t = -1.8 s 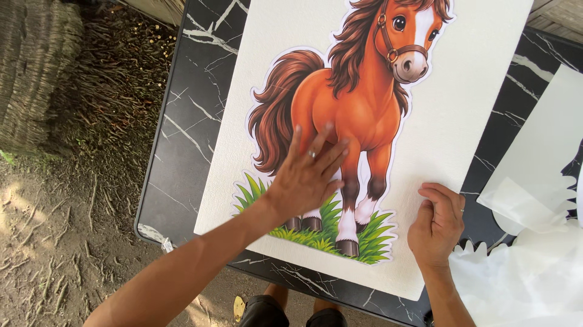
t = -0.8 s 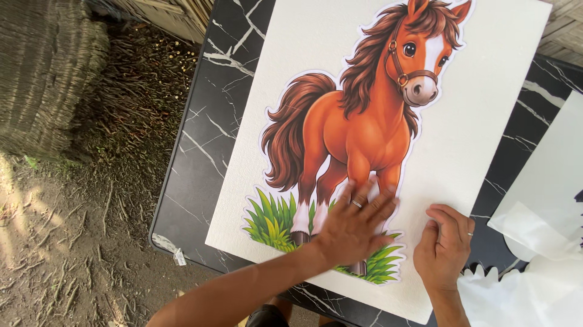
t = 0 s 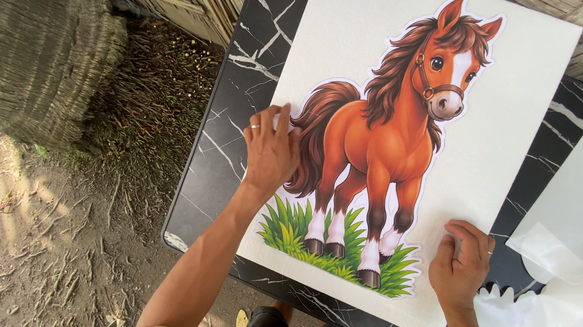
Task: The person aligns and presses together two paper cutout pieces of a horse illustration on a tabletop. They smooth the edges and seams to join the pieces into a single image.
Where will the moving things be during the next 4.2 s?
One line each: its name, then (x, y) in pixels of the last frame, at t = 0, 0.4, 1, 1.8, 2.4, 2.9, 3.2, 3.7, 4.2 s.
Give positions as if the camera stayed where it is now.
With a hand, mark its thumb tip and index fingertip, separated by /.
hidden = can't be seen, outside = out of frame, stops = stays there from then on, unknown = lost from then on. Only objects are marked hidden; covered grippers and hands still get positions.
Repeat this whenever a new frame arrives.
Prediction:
left hand: (299, 131)/(289, 109) (291, 126)/(292, 114) (285, 127)/(288, 115) (256, 200)/(256, 199) (260, 250)/(253, 233) (257, 253)/(250, 235) (258, 252)/(249, 236) (253, 258)/(244, 243) (250, 255)/(231, 240)
right hand: (450, 237)/(446, 230) (447, 237)/(445, 228) (438, 240)/(441, 230) (446, 237)/(446, 232) (452, 242)/(451, 238) (447, 235)/(451, 233) (312, 261)/(306, 252) (257, 245)/(241, 233) (252, 247)/(241, 238)

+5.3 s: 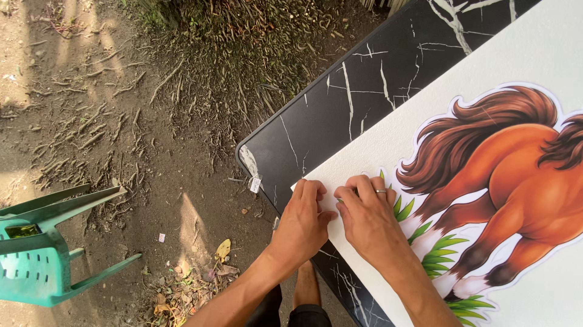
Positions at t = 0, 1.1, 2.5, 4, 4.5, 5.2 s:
horse cutout piece with tail, hind legs and grass: (451, 191) (441, 191) (436, 192) (430, 194) (426, 195) (425, 190)
left hand: (332, 214)/(322, 193) (338, 215)/(331, 180) (363, 202)/(356, 190) (471, 139)/(471, 129) (472, 141)/(466, 133) (481, 131)/(487, 122)
right hand: (340, 207)/(335, 197) (345, 205)/(343, 195) (387, 203)/(383, 192) (400, 201)/(409, 188) (476, 218)/(485, 210) (512, 187)/(529, 178)

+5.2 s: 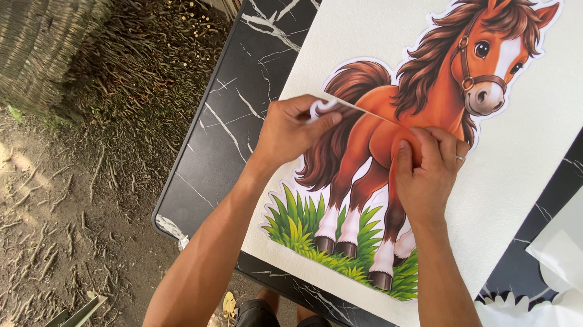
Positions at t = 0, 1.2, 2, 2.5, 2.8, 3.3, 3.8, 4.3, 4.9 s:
horse cutout piece with tail, hind legs and grass: (346, 174) (356, 175) (349, 169) (350, 168) (348, 168) (349, 167) (348, 164) (350, 159) (349, 152)
left hand: (337, 117)/(339, 105) (375, 128)/(362, 127) (331, 103)/(324, 94) (330, 105)/(323, 95) (327, 102)/(321, 101) (328, 101)/(324, 97) (326, 96)/(323, 92) (326, 95)/(325, 91) (326, 92)/(327, 87)
right hand: (401, 143)/(409, 130) (403, 144)/(409, 129) (402, 145)/(402, 131) (407, 154)/(399, 129) (399, 157)/(392, 131) (392, 144)/(387, 121) (386, 119)/(394, 115) (387, 117)/(392, 114) (383, 117)/(387, 111)

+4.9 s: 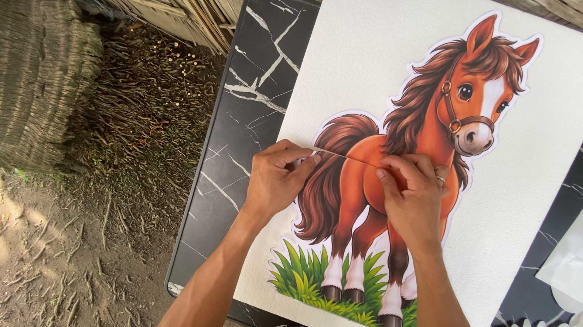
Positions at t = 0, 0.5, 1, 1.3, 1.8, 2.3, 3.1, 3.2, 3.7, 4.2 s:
horse cutout piece with tail, hind legs and grass: (347, 216) (350, 220) (350, 224) (347, 220) (346, 223) (348, 238) outside outside outside outside
left hand: (315, 159)/(315, 153) (327, 165)/(327, 158) (328, 180)/(328, 169) (314, 172)/(314, 158) (310, 179)/(299, 149) (298, 202)/(296, 192) outside outside outside (225, 287)/(228, 272)
right hand: (377, 173)/(381, 166) (379, 171)/(381, 164) (399, 178)/(391, 166) (418, 191)/(413, 176) (397, 222)/(401, 205) (403, 225)/(394, 206) (395, 223)/(392, 209) (395, 224)/(391, 209) (396, 237)/(396, 215) outside/(360, 274)

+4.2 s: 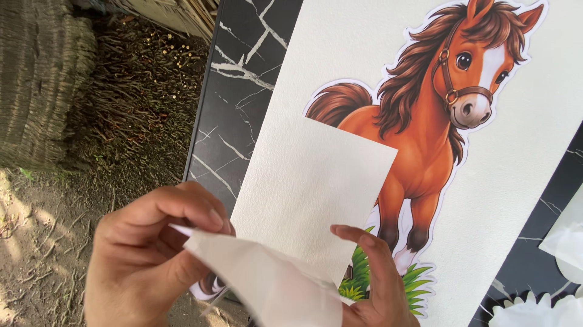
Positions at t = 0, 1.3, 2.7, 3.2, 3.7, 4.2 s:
horse cutout piece with tail, hind legs and grass: (269, 286) (335, 187) stops
left hand: (212, 242)/(215, 229) (289, 117)/(287, 124) (292, 122)/(290, 126) stops
right hand: (311, 302)/(354, 236) (384, 202)/(383, 203) (383, 200)/(382, 202) (380, 198)/(379, 203) (379, 195)/(376, 201) (380, 192)/(375, 201)

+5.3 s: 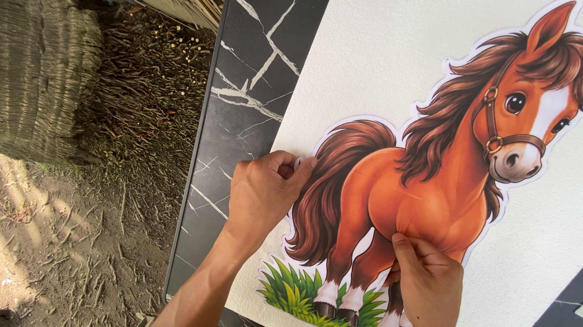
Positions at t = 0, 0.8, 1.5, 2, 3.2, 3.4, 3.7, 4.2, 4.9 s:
left hand: (311, 160)/(298, 168) (311, 160)/(297, 167) (315, 163)/(294, 177) (317, 164)/(295, 174) (321, 167)/(291, 174) (319, 170)/(290, 149) (326, 180)/(333, 171) (333, 215)/(351, 178) (318, 214)/(328, 182)
right hand: (398, 236)/(391, 245) (398, 234)/(390, 244) (398, 233)/(387, 242) (395, 234)/(386, 244) (394, 235)/(384, 245) (394, 235)/(385, 245) (395, 235)/(384, 249) (394, 236)/(383, 244) (423, 227)/(414, 221)

